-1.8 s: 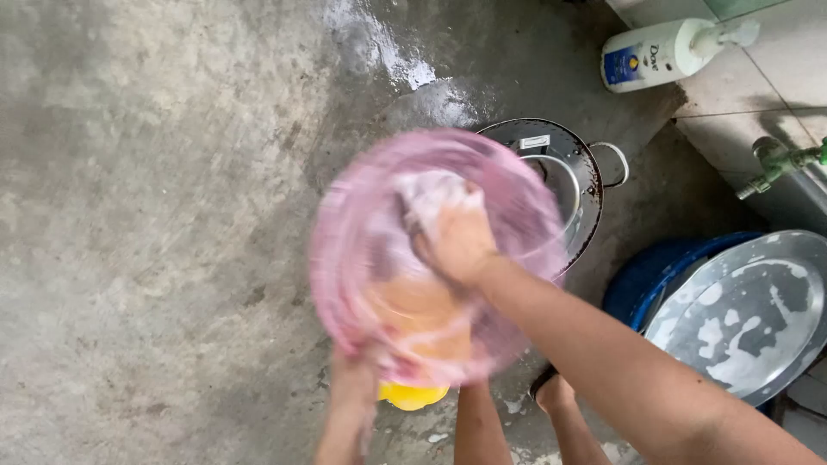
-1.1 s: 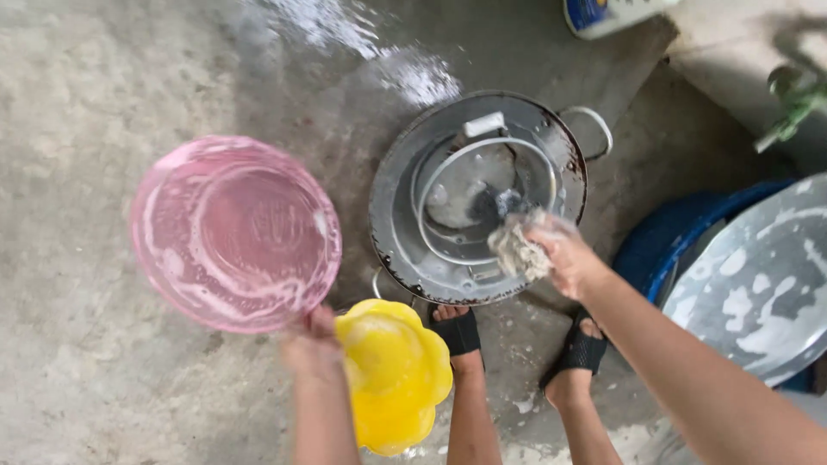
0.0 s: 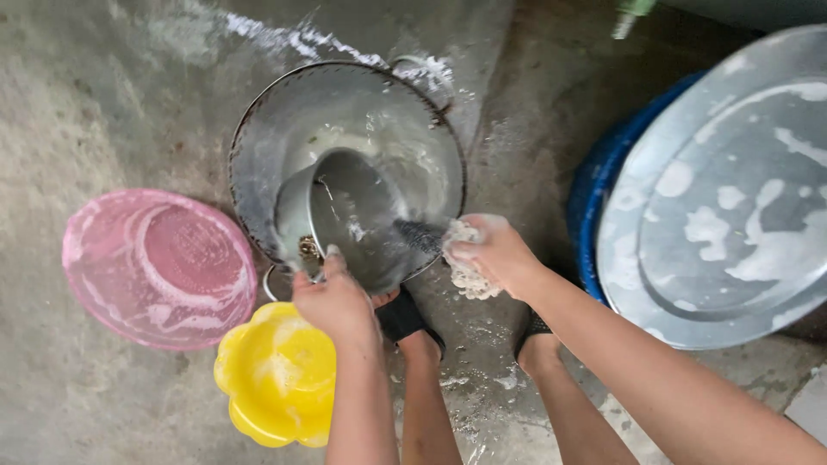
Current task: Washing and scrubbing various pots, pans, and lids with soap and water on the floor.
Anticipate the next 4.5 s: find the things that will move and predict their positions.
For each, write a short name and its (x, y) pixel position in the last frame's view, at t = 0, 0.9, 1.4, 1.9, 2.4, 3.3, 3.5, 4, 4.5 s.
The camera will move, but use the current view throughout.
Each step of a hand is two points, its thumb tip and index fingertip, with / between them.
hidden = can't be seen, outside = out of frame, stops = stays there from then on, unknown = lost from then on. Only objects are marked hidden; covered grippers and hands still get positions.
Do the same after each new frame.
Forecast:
soapy white dishcloth: (470, 258) (562, 284) (679, 322) (561, 379) (625, 440) (579, 377) (552, 403) (570, 340) outside
two-handled metal pot: (346, 222) (382, 230) (807, 346) outside outside hidden hidden hidden hidden
dark steel wool scourer: (419, 235) (529, 236) (773, 270) stops
left hand: (334, 252)/(328, 260) (303, 273)/(280, 273) (539, 317)/(526, 318) (584, 361)/(598, 387) (562, 371)/(578, 432) (672, 429)/outside (623, 457)/outside outside unknown
right hand: (452, 254)/(458, 229) (555, 267)/(545, 257) (686, 305)/(670, 273) (556, 369)/(524, 357) outside/(618, 430) (555, 383)/(545, 356) (544, 426)/(505, 382) (536, 350)/(477, 329) outside

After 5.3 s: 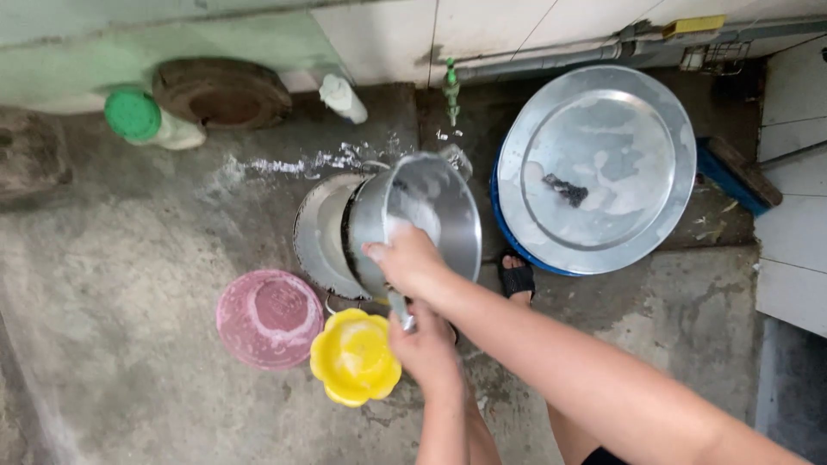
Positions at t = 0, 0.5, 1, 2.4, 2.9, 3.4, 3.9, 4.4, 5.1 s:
soapy white dishcloth: (402, 232) (478, 231) (423, 268) (464, 190) (402, 274) (457, 266) (516, 274) (479, 258) (177, 364)
two-handled metal pot: (415, 229) (450, 229) (435, 235) (433, 233) (417, 220) (420, 205) (477, 231) (412, 216) (420, 345)
left hand: (420, 299)/(427, 308) (360, 279)/(384, 279) (339, 293)/(360, 305) (384, 232)/(395, 255) (343, 241)/(360, 257) (394, 259)/(353, 252) (449, 304)/(406, 271) (375, 334)/(289, 290) outside/(255, 374)
right hand: (365, 248)/(377, 247) (474, 265)/(468, 254) (407, 281)/(402, 265) (468, 228)/(455, 213) (398, 292)/(398, 262) (463, 279)/(444, 279) (497, 244)/(507, 234) (469, 305)/(449, 285) (154, 419)/(199, 376)

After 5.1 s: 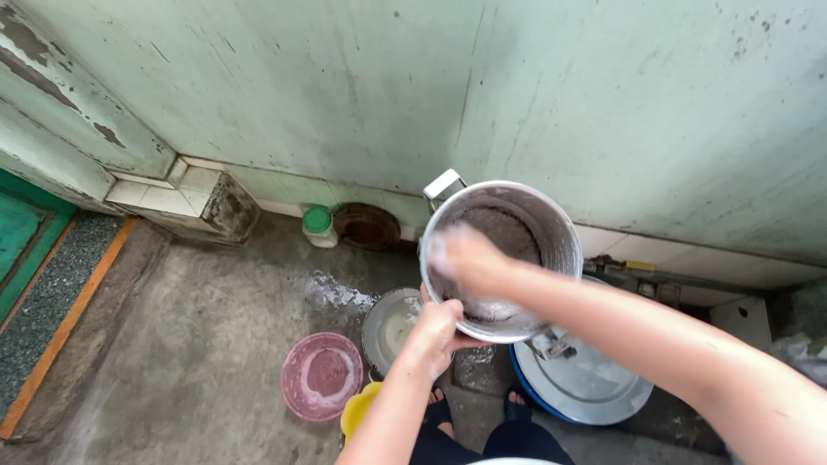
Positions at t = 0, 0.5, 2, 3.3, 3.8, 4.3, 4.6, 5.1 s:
soapy white dishcloth: (443, 249) (444, 237) (480, 266) (506, 263) (462, 276) (491, 261) (470, 299) (473, 217)
two-handled metal pot: (500, 261) (495, 258) (475, 245) (480, 238) (481, 231) (472, 250) (474, 253) (516, 264)
left hand: (462, 310)/(434, 281) (455, 303)/(422, 272) (439, 292)/(395, 260) (420, 247)/(391, 209) (470, 276)/(412, 260) (419, 244)/(407, 236) (420, 242)/(410, 233) (448, 282)/(445, 241)
right hand: (435, 259)/(438, 260) (442, 249)/(445, 248) (463, 292)/(459, 265) (491, 308)/(499, 279) (457, 305)/(443, 281) (480, 293)/(482, 283) (439, 305)/(427, 309) (492, 244)/(473, 237)

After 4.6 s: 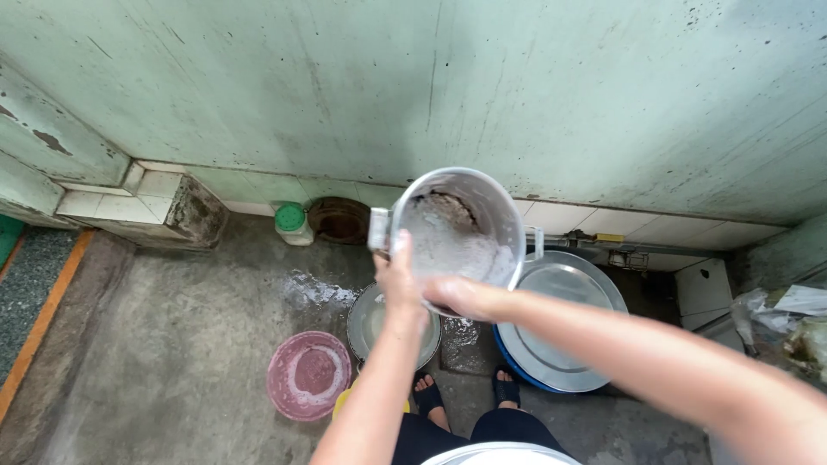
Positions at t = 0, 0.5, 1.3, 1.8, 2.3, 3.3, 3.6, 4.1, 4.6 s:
soapy white dishcloth: (455, 287) (453, 203) (460, 286) (545, 241) (543, 249) (493, 245) (495, 241) (528, 239) (528, 257)
two-handled metal pot: (456, 240) (499, 248) (467, 230) (475, 231) (467, 244) (478, 252) (486, 252) (520, 265) (515, 288)
left hand: (401, 233)/(389, 224) (432, 272)/(427, 230) (424, 260)/(409, 241) (413, 255)/(434, 262) (435, 264)/(450, 257) (464, 255)/(467, 255) (493, 262)/(490, 253) (499, 277)/(504, 277) (476, 292)/(481, 292)
right hand: (425, 295)/(413, 299) (474, 229)/(455, 224) (437, 292)/(427, 282) (534, 209)/(516, 198) (561, 226)/(542, 232) (501, 253)/(496, 241) (487, 252)/(482, 240) (514, 232)/(512, 241) (533, 243)/(523, 249)

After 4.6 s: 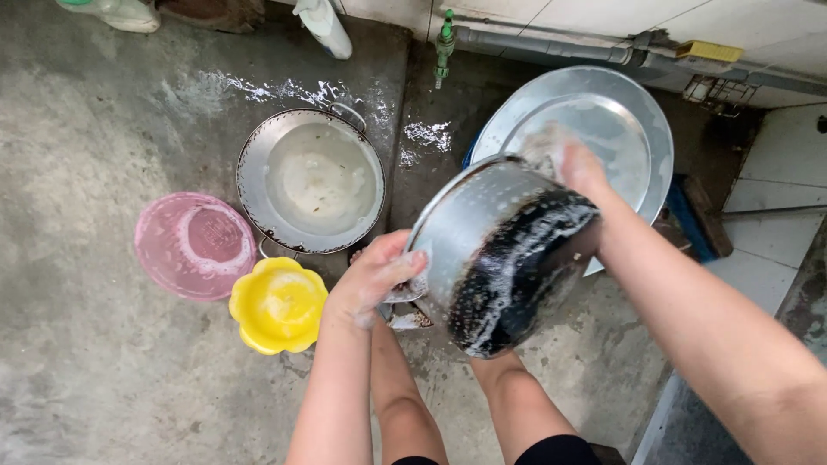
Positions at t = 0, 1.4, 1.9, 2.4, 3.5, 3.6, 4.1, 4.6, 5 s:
soapy white dishcloth: (548, 151) (531, 159) (443, 236) (414, 194) (342, 178) (352, 181) (361, 195) (383, 198) (419, 195)
two-handled metal pot: (504, 254) (449, 227) (439, 204) (321, 211) (177, 113) (183, 110) (191, 108) stops
large dark-rimmed metal wok: (311, 181) (311, 181) (311, 181) (311, 181) (311, 181) (311, 181) (311, 181) (313, 134) (335, 119)
left hand: (420, 258)/(433, 246) (407, 266)/(406, 274) (416, 261)/(422, 266) (345, 267)/(352, 254) (232, 158)/(240, 156) (234, 155)/(240, 154) (302, 232)/(300, 238) (272, 181)/(277, 189) (332, 164)/(340, 174)
right hand: (568, 125)/(544, 130) (516, 137)/(529, 138) (446, 262)/(448, 245) (412, 221)/(414, 214) (340, 181)/(340, 166) (350, 184)/(346, 174) (357, 194)/(360, 187) (381, 198)/(380, 190) (415, 194)/(414, 189)

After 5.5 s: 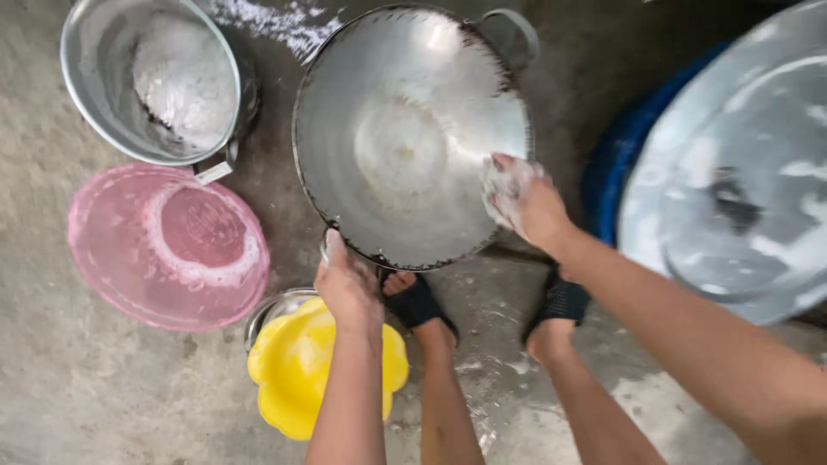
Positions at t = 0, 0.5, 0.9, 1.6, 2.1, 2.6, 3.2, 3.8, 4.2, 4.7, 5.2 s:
soapy white dishcloth: (508, 190) (372, 231) (406, 223) (391, 257) (384, 259) (434, 223) (536, 107) (460, 186) (496, 201) (484, 214) (468, 203)
large dark-rimmed metal wok: (412, 137) (418, 137) (428, 128) (404, 137) (410, 142) (428, 123) (443, 125) (437, 132) (442, 143) (394, 169) (388, 170)
left hand: (330, 234)/(346, 254) (324, 237)/(346, 262) (325, 219)/(344, 247) (296, 218)/(312, 240) (295, 204)/(304, 223) (322, 219)/(293, 229) (374, 245)/(394, 259) (350, 245)/(375, 271) (344, 244)/(369, 261) (295, 274)/(319, 304) (279, 249)/(296, 275)
right hand: (498, 194)/(500, 161) (368, 243)/(356, 220) (412, 226)/(407, 220) (380, 251)/(380, 233) (369, 302)/(365, 256) (451, 246)/(407, 222) (494, 150)/(483, 117) (439, 207)/(433, 204) (474, 222)/(459, 200) (479, 235)/(448, 217) (478, 215)/(443, 204)

